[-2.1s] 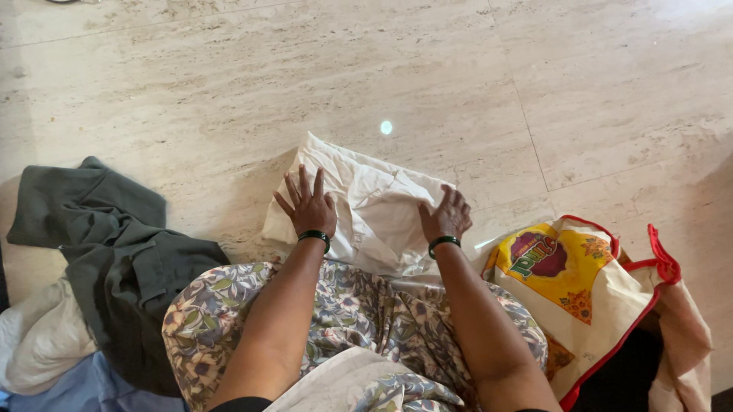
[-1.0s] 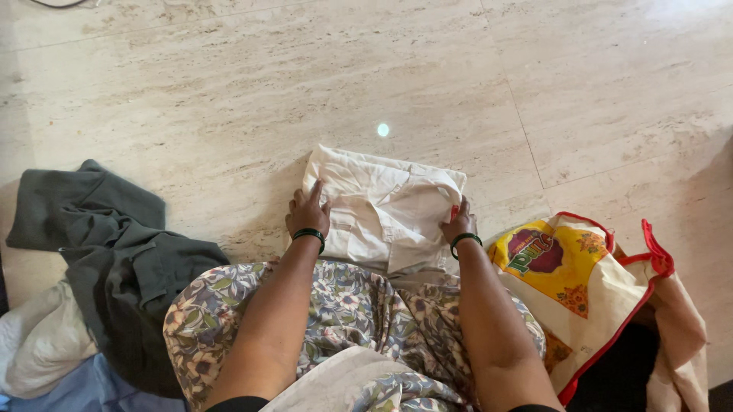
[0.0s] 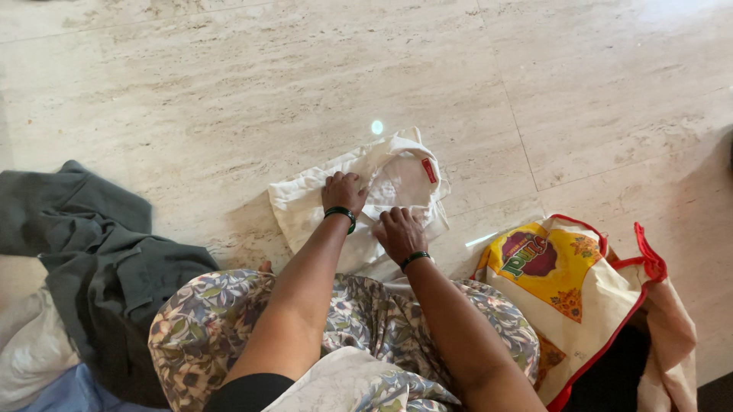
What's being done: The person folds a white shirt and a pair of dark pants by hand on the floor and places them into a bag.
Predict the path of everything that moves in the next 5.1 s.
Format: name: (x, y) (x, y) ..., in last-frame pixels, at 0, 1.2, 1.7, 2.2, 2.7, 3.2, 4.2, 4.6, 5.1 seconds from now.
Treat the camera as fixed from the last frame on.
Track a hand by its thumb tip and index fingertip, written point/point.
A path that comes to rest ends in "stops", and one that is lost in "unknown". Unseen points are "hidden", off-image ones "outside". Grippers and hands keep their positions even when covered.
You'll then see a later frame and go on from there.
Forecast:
left hand: (366, 190)/(357, 179) (388, 202)/(385, 190) (397, 172)/(395, 140) (406, 165)/(395, 154) (404, 157)/(398, 160) (392, 150)/(385, 135) (390, 181)/(393, 167) (378, 204)/(380, 175) (380, 215)/(376, 198)
right hand: (379, 232)/(385, 222) (425, 198)/(425, 191) (421, 196)/(434, 202) (434, 196)/(438, 192) (442, 186)/(436, 188) (447, 187)/(448, 184) (440, 163)/(444, 159) (437, 190)/(449, 191) (425, 183)/(438, 175)

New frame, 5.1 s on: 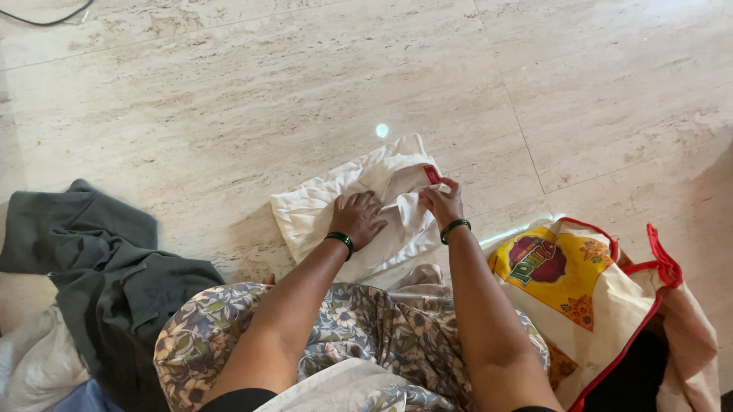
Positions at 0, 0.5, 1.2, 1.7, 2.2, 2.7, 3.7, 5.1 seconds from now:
white shirt: (363, 211) (360, 215) (362, 218) (365, 211) (380, 210) (385, 206) (352, 209) (378, 206)
left hand: (382, 223)/(378, 205) (371, 205)/(372, 191) (297, 215)/(267, 201) (294, 202)/(279, 202) (299, 201)/(293, 207) (312, 202)/(297, 208) (337, 206)/(326, 194) (371, 250)/(372, 219)
right hand: (429, 188)/(442, 180) (396, 221)/(395, 209) (423, 206)/(450, 195) (441, 203)/(452, 202) (467, 180)/(471, 184) (382, 211)/(392, 185) (338, 227)/(340, 204) (366, 224)/(378, 197)

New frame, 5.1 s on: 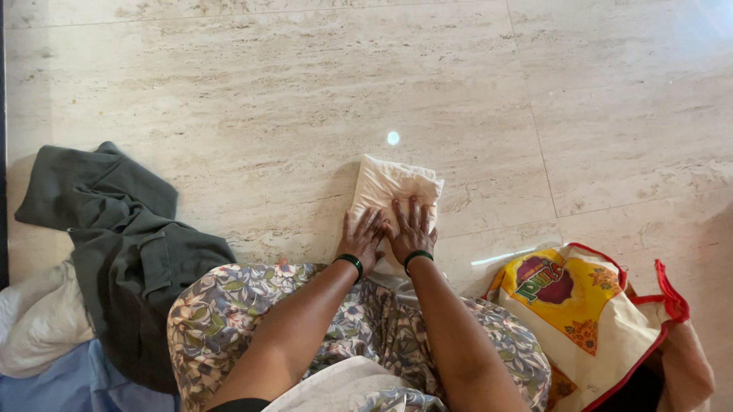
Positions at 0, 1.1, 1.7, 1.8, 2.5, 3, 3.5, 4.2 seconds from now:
white shirt: (395, 208) (374, 218) (378, 239) (377, 240) (397, 229) (387, 258) (447, 311) (469, 301)
left hand: (383, 251)/(387, 221) (372, 226)/(367, 196) (369, 249)/(367, 229) (368, 249)/(367, 229) (365, 234)/(357, 216) (392, 222)/(410, 208) (452, 258)/(476, 242) (475, 287)/(494, 277)
right hand: (382, 224)/(396, 200) (386, 232)/(409, 205) (396, 250)/(394, 252) (397, 252)/(393, 253) (408, 245)/(415, 229) (379, 342)/(385, 298) (448, 340)/(496, 302) (568, 368)/(601, 343)

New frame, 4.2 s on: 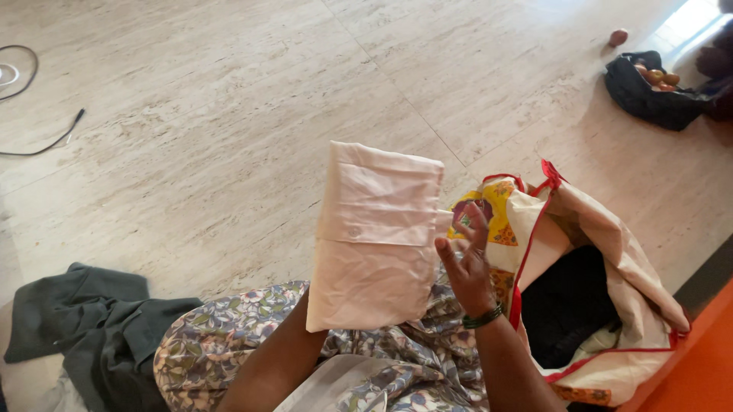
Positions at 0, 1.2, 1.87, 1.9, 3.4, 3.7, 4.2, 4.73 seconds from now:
white shirt: (374, 237) (634, 303) (549, 304) (549, 303) (539, 300) (540, 299) (546, 302) (556, 300)
left hand: (369, 223)/(386, 214) (490, 286)/(495, 276) (502, 327)/(507, 316) (502, 328)/(506, 316) (497, 342)/(502, 334) (522, 360)/(522, 354) (511, 366)/(517, 363) (503, 366)/(516, 366)
right hand: (441, 241)/(460, 217) (652, 305)/(699, 305) (573, 318)/(604, 321) (576, 320)/(613, 327) (525, 279)/(547, 268) (526, 277)/(547, 267) (498, 331)/(529, 280) (503, 328)/(536, 284)

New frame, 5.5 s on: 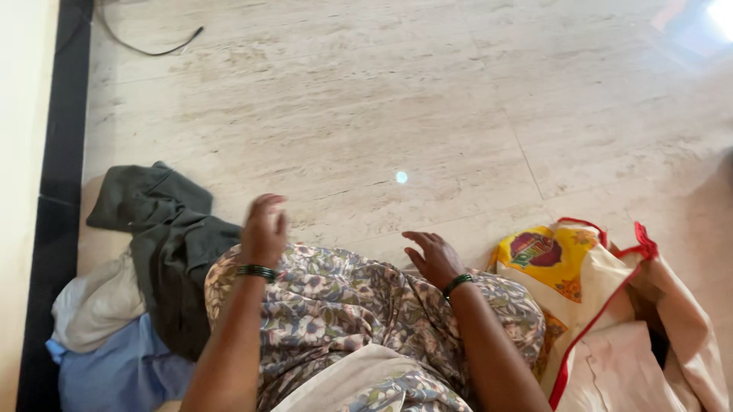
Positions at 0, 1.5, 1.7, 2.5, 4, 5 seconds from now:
dark gray-green pants: (170, 246) (278, 190) (326, 186) stops
left hand: (283, 212)/(280, 198) (404, 214)/(402, 202) (418, 249)/(418, 231) (363, 233)/(349, 209) (307, 201)/(295, 181) (348, 212)/(336, 210)
right hand: (409, 249)/(408, 235) (403, 261)/(406, 251) (416, 248)/(419, 239) (402, 248)/(413, 238) (455, 222)/(462, 209) (400, 261)/(400, 238)

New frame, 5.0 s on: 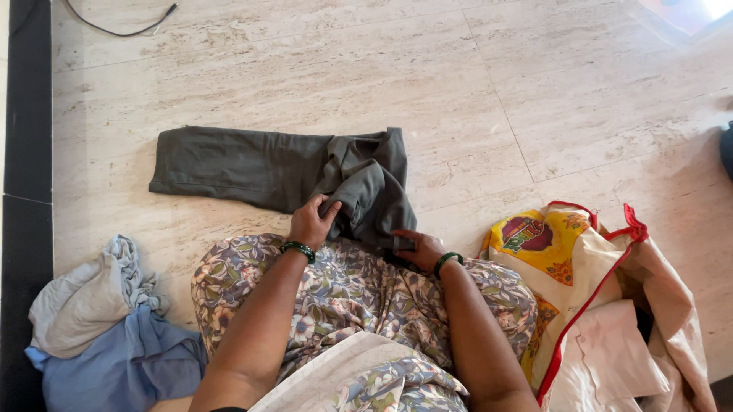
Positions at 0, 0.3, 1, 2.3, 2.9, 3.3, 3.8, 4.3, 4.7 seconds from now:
dark gray-green pants: (318, 180) (330, 186) (329, 186) (332, 186) (340, 196) (328, 198) (324, 194) (331, 194) (339, 199)
left hand: (342, 206)/(329, 204) (317, 192)/(312, 168) (352, 231)/(349, 203) (278, 157)/(276, 156) (249, 156)/(248, 137) (324, 195)/(318, 153) (328, 200)/(308, 190) (335, 196)/(321, 183) (303, 176)/(315, 178)
right hand: (398, 253)/(397, 230) (472, 200)/(461, 195) (434, 216)/(458, 211) (459, 218)/(471, 217) (498, 230)/(512, 207) (463, 215)/(484, 205) (451, 233)/(469, 207) (469, 222)/(474, 208) (483, 226)/(488, 214)

